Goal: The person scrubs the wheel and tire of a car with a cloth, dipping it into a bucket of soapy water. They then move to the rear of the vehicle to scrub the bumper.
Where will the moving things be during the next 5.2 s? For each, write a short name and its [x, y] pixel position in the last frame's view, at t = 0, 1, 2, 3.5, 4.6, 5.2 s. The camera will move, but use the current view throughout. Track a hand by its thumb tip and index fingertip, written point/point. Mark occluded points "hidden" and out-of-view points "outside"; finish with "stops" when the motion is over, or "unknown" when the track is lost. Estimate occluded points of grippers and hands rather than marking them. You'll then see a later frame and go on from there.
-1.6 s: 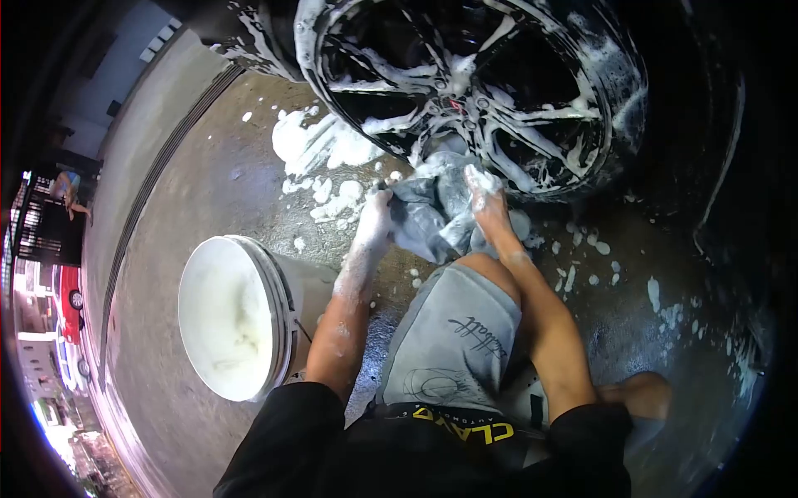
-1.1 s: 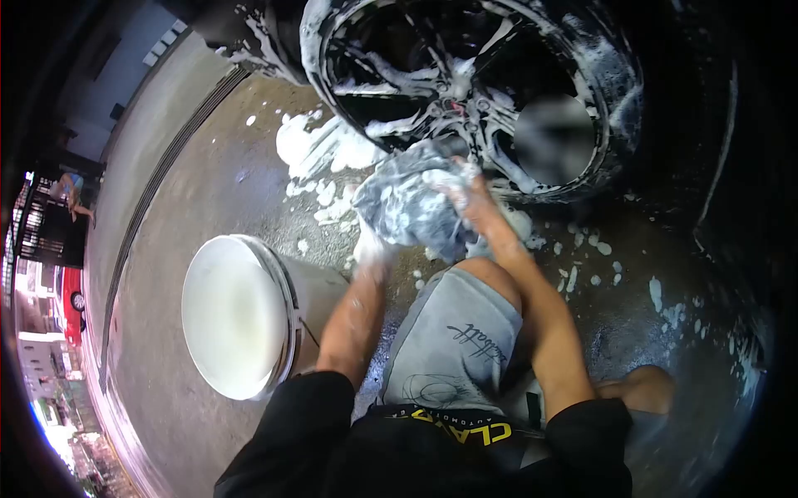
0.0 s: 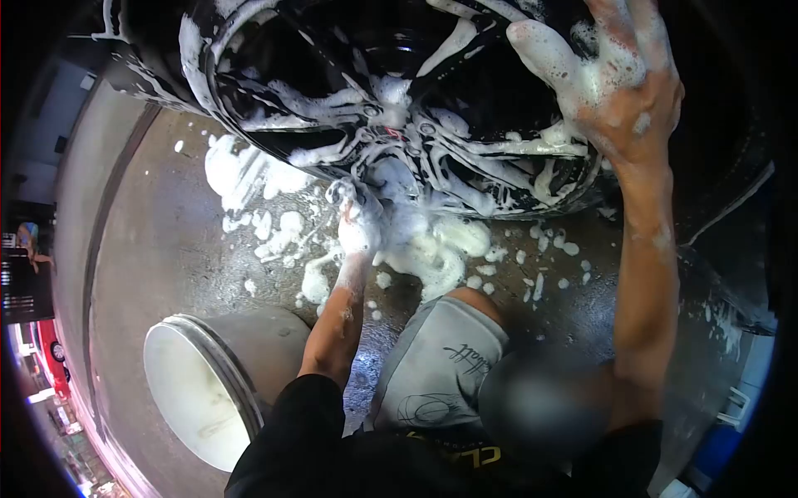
gray soapy wash cloth: [368, 212] [375, 202] [347, 198] [312, 175] [280, 155] [307, 158]
left hand: [339, 202]/[338, 184] [362, 186]/[346, 174] [300, 180]/[293, 166] [335, 176]/[327, 152] [275, 146]/[260, 132] [318, 160]/[321, 142]
right hand: [525, 28]/outside [532, 18]/outside [571, 46]/outside [556, 56]/outside [602, 42]/outside [574, 42]/outside

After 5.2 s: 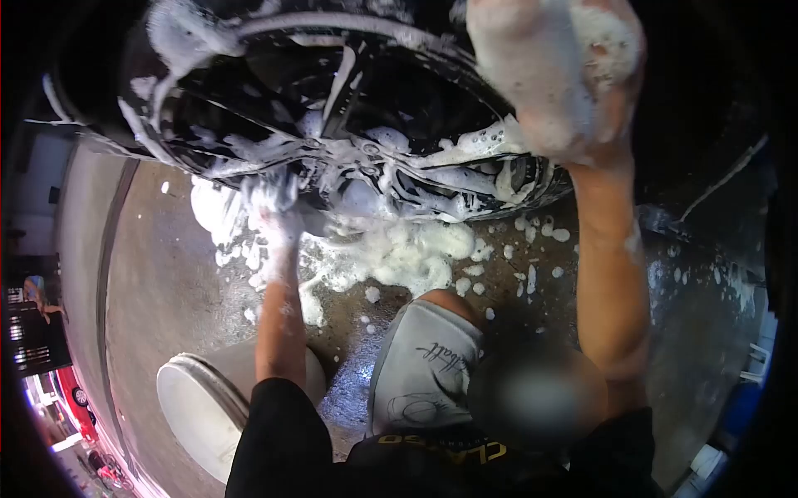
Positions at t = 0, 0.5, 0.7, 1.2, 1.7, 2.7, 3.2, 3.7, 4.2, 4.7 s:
gray soapy wash cloth: [274, 192] [231, 193] [239, 200] [211, 214] [266, 198] [230, 200] [235, 155] [181, 174] [223, 173] [289, 170]
left hand: [286, 192]/[284, 174] [247, 190]/[241, 171] [268, 198]/[252, 180] [227, 212]/[216, 204] [250, 186]/[234, 164] [246, 186]/[246, 179] [208, 153]/[204, 141] [187, 167]/[174, 158] [235, 184]/[226, 188] [341, 168]/[289, 138]
right hand: [438, 37]/outside outside outside [463, 6]/outside [464, 18]/outside outside outside outside outside [529, 34]/outside

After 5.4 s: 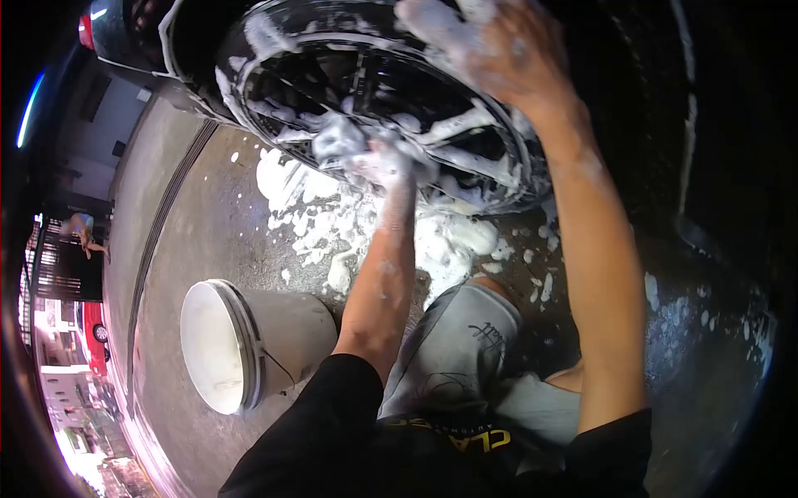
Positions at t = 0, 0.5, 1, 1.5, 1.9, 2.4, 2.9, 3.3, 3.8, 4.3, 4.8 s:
gray soapy wash cloth: [347, 141] [360, 139] [328, 148] [347, 141] [350, 144] [377, 148] [439, 166] [406, 160] [474, 186] [386, 164] [414, 168]
left hand: [365, 131]/[344, 144] [418, 137]/[386, 119] [342, 166]/[322, 138] [361, 129]/[349, 122] [367, 136]/[345, 123] [385, 168]/[378, 135] [465, 173]/[438, 138] [419, 158]/[403, 148] [475, 201]/[463, 173] [390, 176]/[400, 151] [432, 181]/[420, 166]
right hand: [413, 14]/outside [446, 29]/outside [449, 29]/outside [445, 25]/outside [443, 35]/outside [452, 32]/outside [443, 22]/outside [464, 22]/outside [474, 17]/outside [484, 7]/outside [477, 6]/outside

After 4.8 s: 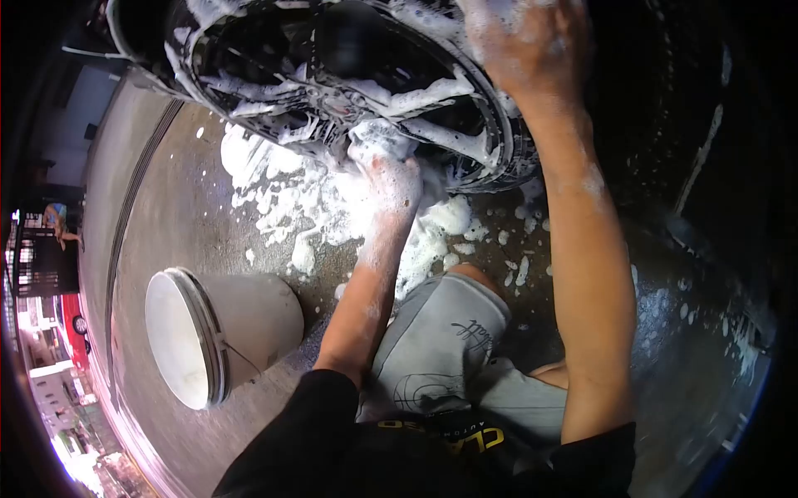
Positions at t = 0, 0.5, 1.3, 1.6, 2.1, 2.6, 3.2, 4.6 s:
gray soapy wash cloth: [382, 142] [373, 147] [326, 140] [364, 159] [357, 145] [330, 126] [298, 150] hidden
left hand: [401, 156]/[389, 140] [385, 167]/[380, 153] [347, 149]/[341, 155] [380, 176]/[370, 162] [367, 151]/[354, 136] [337, 122]/[321, 108] [293, 151]/[309, 127] [382, 162]/[378, 162]

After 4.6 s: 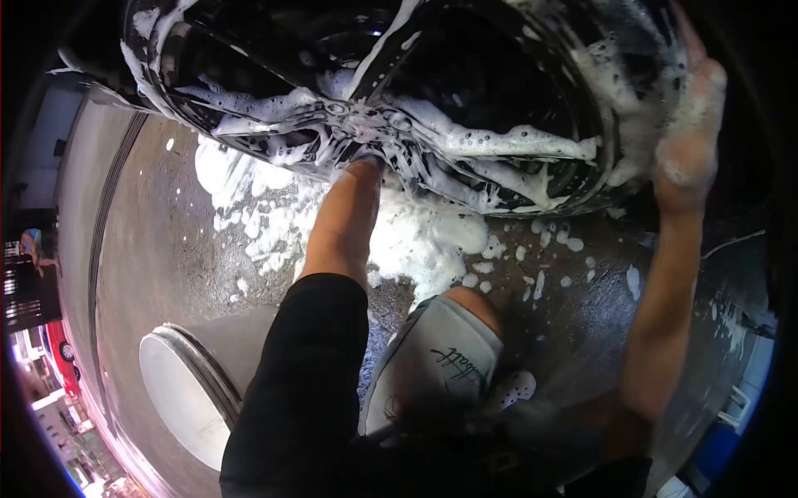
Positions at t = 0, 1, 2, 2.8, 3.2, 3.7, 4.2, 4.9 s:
gray soapy wash cloth: hidden [477, 198] hidden [473, 184] [492, 166] [469, 140] hidden hidden
left hand: [383, 173]/[378, 172] [484, 215]/[503, 202] [494, 163]/[485, 153] [470, 130]/[486, 126] [494, 133]/[505, 134] [516, 140]/[501, 121] [509, 102]/[507, 112] [504, 77]/[518, 82]

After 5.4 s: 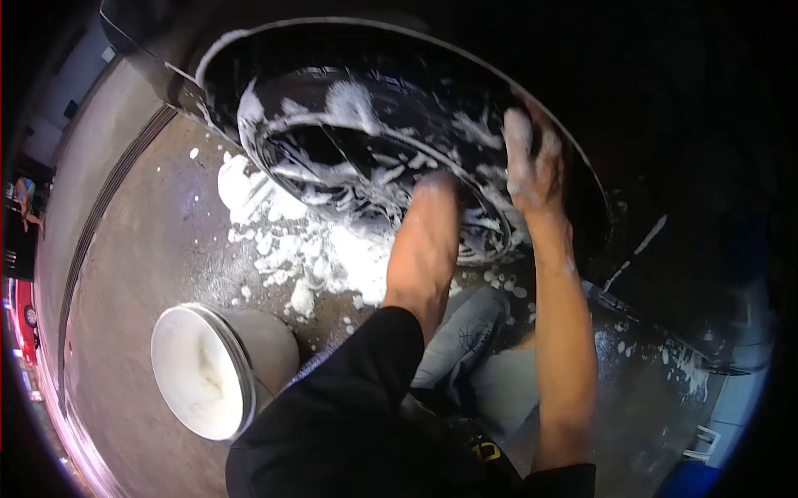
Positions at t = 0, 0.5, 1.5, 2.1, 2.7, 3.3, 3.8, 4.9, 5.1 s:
gray soapy wash cloth: hidden [456, 206] [412, 135] [348, 152] [323, 140] [333, 140] hidden [323, 187] hidden
left hand: [443, 112]/[449, 102] [449, 161]/[465, 154] [314, 178]/[332, 170] [294, 120]/[311, 101] [220, 117]/[229, 103] [302, 64]/[291, 55] [311, 62]/[299, 54] [333, 181]/[333, 175] [339, 177]/[338, 173]
right hand: [508, 122]/[516, 96] [605, 228]/[583, 181] [465, 120]/[427, 105] [426, 172]/[434, 154] [328, 116]/[308, 105] [332, 128]/[325, 118] [304, 94]/[309, 92] [490, 159]/[489, 131] [501, 154]/[508, 123]

